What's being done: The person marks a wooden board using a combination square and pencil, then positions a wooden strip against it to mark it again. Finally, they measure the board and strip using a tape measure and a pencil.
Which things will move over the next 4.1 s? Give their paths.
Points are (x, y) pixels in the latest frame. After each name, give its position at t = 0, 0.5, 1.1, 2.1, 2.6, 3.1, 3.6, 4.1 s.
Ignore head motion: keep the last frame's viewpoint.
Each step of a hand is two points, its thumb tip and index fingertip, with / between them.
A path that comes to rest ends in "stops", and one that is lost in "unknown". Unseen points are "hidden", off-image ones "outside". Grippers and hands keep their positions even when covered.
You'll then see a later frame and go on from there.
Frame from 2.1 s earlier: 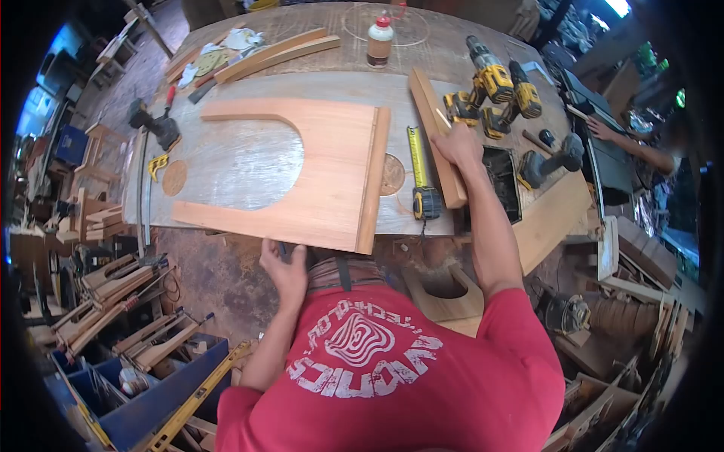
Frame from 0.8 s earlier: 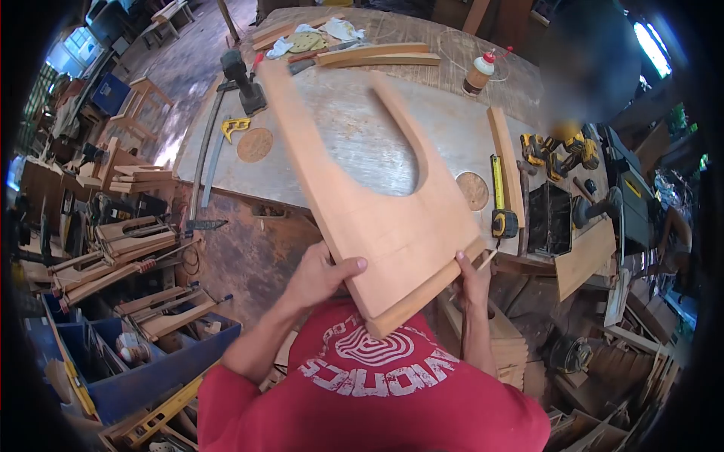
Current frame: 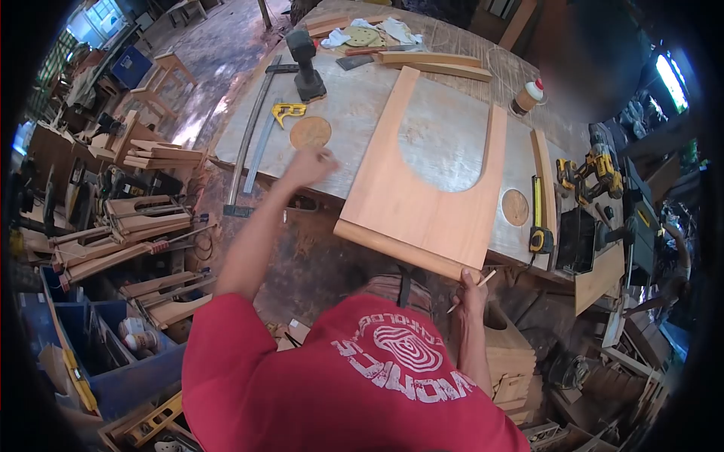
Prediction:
wooden board with U-shaped cutout: (424, 203) (397, 192) (396, 193) (391, 205) (383, 208) (389, 187) stops
pencil: (475, 288) (447, 277) (468, 213) (463, 232) (454, 253) (430, 228) (462, 171) (430, 189)
yellow combination square: (273, 128) (279, 117) (256, 183) (370, 311) (325, 264) (321, 212) (402, 285) (411, 277)
left hand: (336, 164)/(328, 156) (274, 131)/(267, 125) (251, 185)/(254, 179) (355, 313)/(356, 312) (319, 262)/(323, 259) (321, 219)/(325, 222) (388, 282)/(395, 287) (392, 271)/(398, 279)
right hand: (466, 269)/(468, 268) (425, 284)/(430, 280) (483, 222)/(466, 191) (461, 252)/(455, 209) (445, 269)/(449, 230) (420, 251)/(435, 217) (464, 143)/(445, 172) (417, 203)/(415, 200)

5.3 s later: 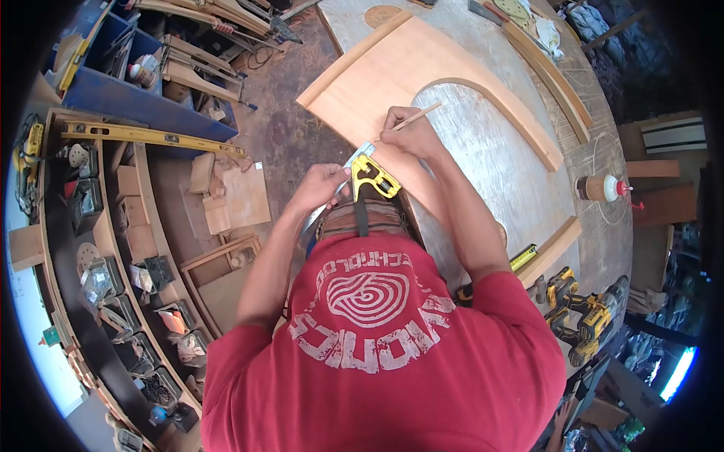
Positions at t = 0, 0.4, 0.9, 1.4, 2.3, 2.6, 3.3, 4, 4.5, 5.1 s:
pencil: (409, 120) (409, 121) (408, 120) (510, 147) (569, 257) (534, 228) (388, 138) (387, 140) stops
yellow combination square: (358, 174) (359, 173) (359, 172) (369, 169) (481, 149) stops
wooden strip: (551, 251) (551, 251) (551, 251) (551, 251) (555, 253) (496, 114) (384, 138) (378, 137) stops
left hand: (349, 170)/(348, 186) (349, 170)/(350, 183) (349, 169)/(351, 182) (356, 162)/(356, 176) (468, 160)/(468, 154) (355, 86)/(357, 83) (312, 91)/(311, 99) (302, 94)/(306, 101) (311, 92)/(308, 103) (309, 93)/(306, 106)
right hand: (383, 137)/(392, 136) (380, 140)/(389, 139) (381, 138)/(389, 137) (482, 135)/(465, 145) (554, 247)/(570, 256) (500, 170)/(519, 144) (398, 157)/(403, 129) (397, 154)/(395, 126) stops

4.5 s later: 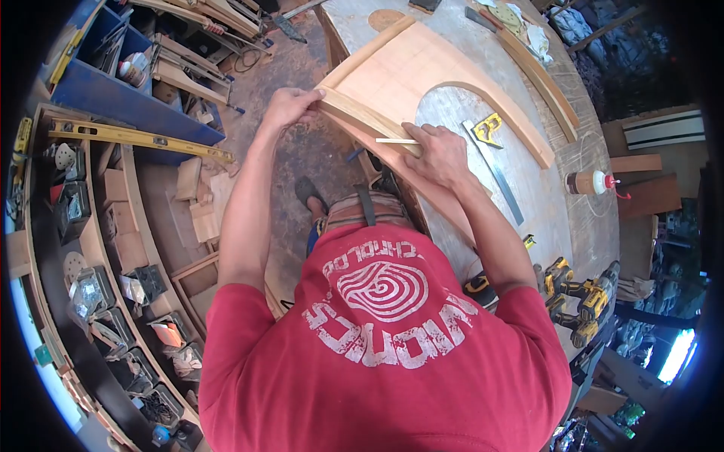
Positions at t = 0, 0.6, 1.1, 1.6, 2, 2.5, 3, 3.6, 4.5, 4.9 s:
left hand: (323, 90)/(316, 102) (322, 91)/(315, 105) (323, 91)/(315, 101) (322, 90)/(315, 101) (320, 89)/(313, 100) (316, 90)/(313, 99) (314, 90)/(312, 99) (313, 90)/(313, 100) (314, 88)/(295, 85) (319, 85)/(311, 91)

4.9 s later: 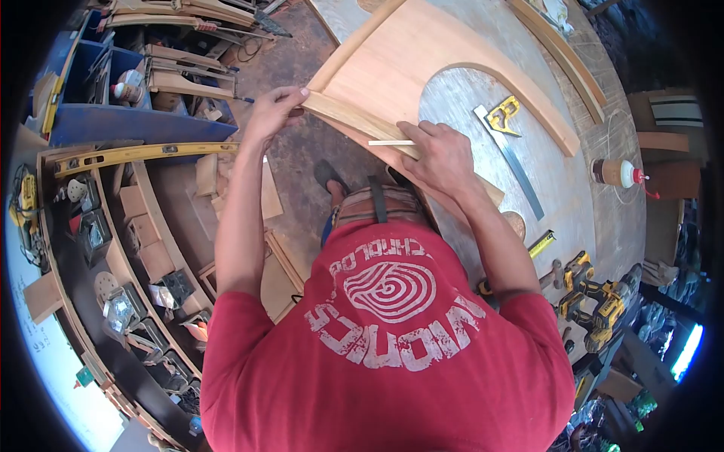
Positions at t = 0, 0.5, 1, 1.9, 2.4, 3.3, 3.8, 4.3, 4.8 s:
pencil: (393, 142) (395, 140) (422, 152) (420, 147) (429, 169) (327, 148) (326, 146) (349, 155) (427, 198)
left hand: (306, 89)/(302, 92) (307, 90)/(303, 94) (307, 88)/(305, 94) (309, 89)/(305, 92) (325, 95)/(299, 89) (327, 95)/(319, 101) stops
right hand: (408, 157)/(405, 127) (411, 159)/(410, 131) (438, 173)/(434, 151) (438, 173)/(434, 146) (394, 172)/(392, 157) (323, 150)/(320, 132) (321, 147)/(319, 132) (339, 153)/(342, 141) (413, 188)/(412, 170)

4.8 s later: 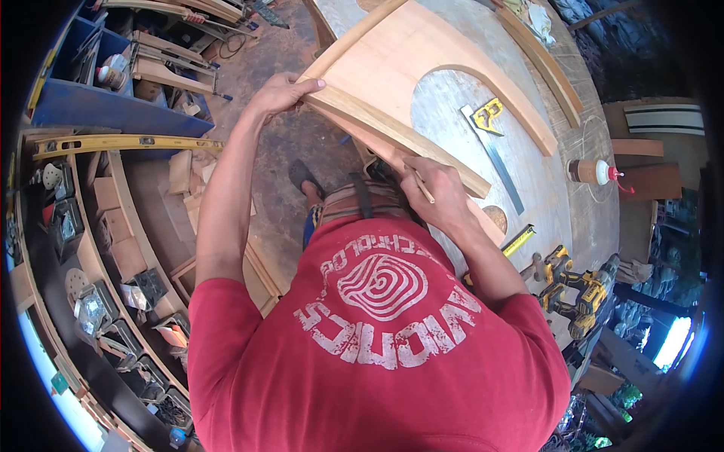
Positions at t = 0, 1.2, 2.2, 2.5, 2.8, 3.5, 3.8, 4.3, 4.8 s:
pencil: (422, 186) (465, 200) (369, 84) (368, 81) (456, 115) (442, 106) (515, 138) (475, 147) (503, 165)
wooden strip: (399, 133) (400, 137) (388, 137) (387, 135) (390, 141) (393, 142) (395, 140) (428, 101) (556, 109)
left hand: (325, 85)/(312, 92) (324, 82)/(306, 83) (364, 118)/(349, 120) (365, 117)/(349, 119) (365, 119)/(350, 121) (363, 118)/(354, 120) (366, 115)/(355, 120) (330, 132)/(318, 130) (371, 128)/(368, 97)
right hand: (409, 176)/(407, 159) (452, 189)/(449, 181) (363, 83)/(353, 80) (363, 82)/(352, 80) (451, 117)/(444, 120) (428, 112)/(418, 111) (493, 133)/(490, 129) (461, 152)/(474, 145) (479, 133)/(492, 115)

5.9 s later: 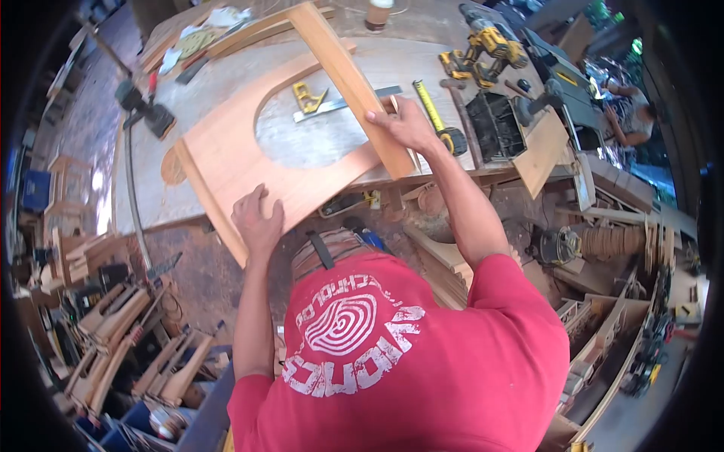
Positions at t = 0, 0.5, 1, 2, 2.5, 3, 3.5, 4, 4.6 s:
pencil: (395, 105) (443, 105) (451, 74) (404, 108) (310, 166) (307, 155) (321, 151) (338, 146) (336, 199)
wooden strip: (353, 88) (420, 94) (428, 62) stops
wooden strip: (266, 26) (266, 26) (266, 26) (298, 65) (311, 91) (299, 95) (340, 90) (324, 99) (219, 158)
left hand: (278, 204)/(263, 186) (326, 144)/(315, 129) (263, 71)/(254, 56) (332, 136)/(323, 129) (275, 215)/(263, 194) (287, 200)/(275, 182) (305, 211)/(285, 188) (280, 207)/(251, 174) (236, 148)/(222, 132)
right hand: (368, 114)/(379, 106) (428, 102)/(427, 107) (442, 73)/(446, 73) (380, 111)/(379, 90) (278, 189)/(276, 169) (282, 182)/(282, 158) (289, 159)/(294, 107) (304, 110)/(305, 88) (336, 133)/(320, 139)

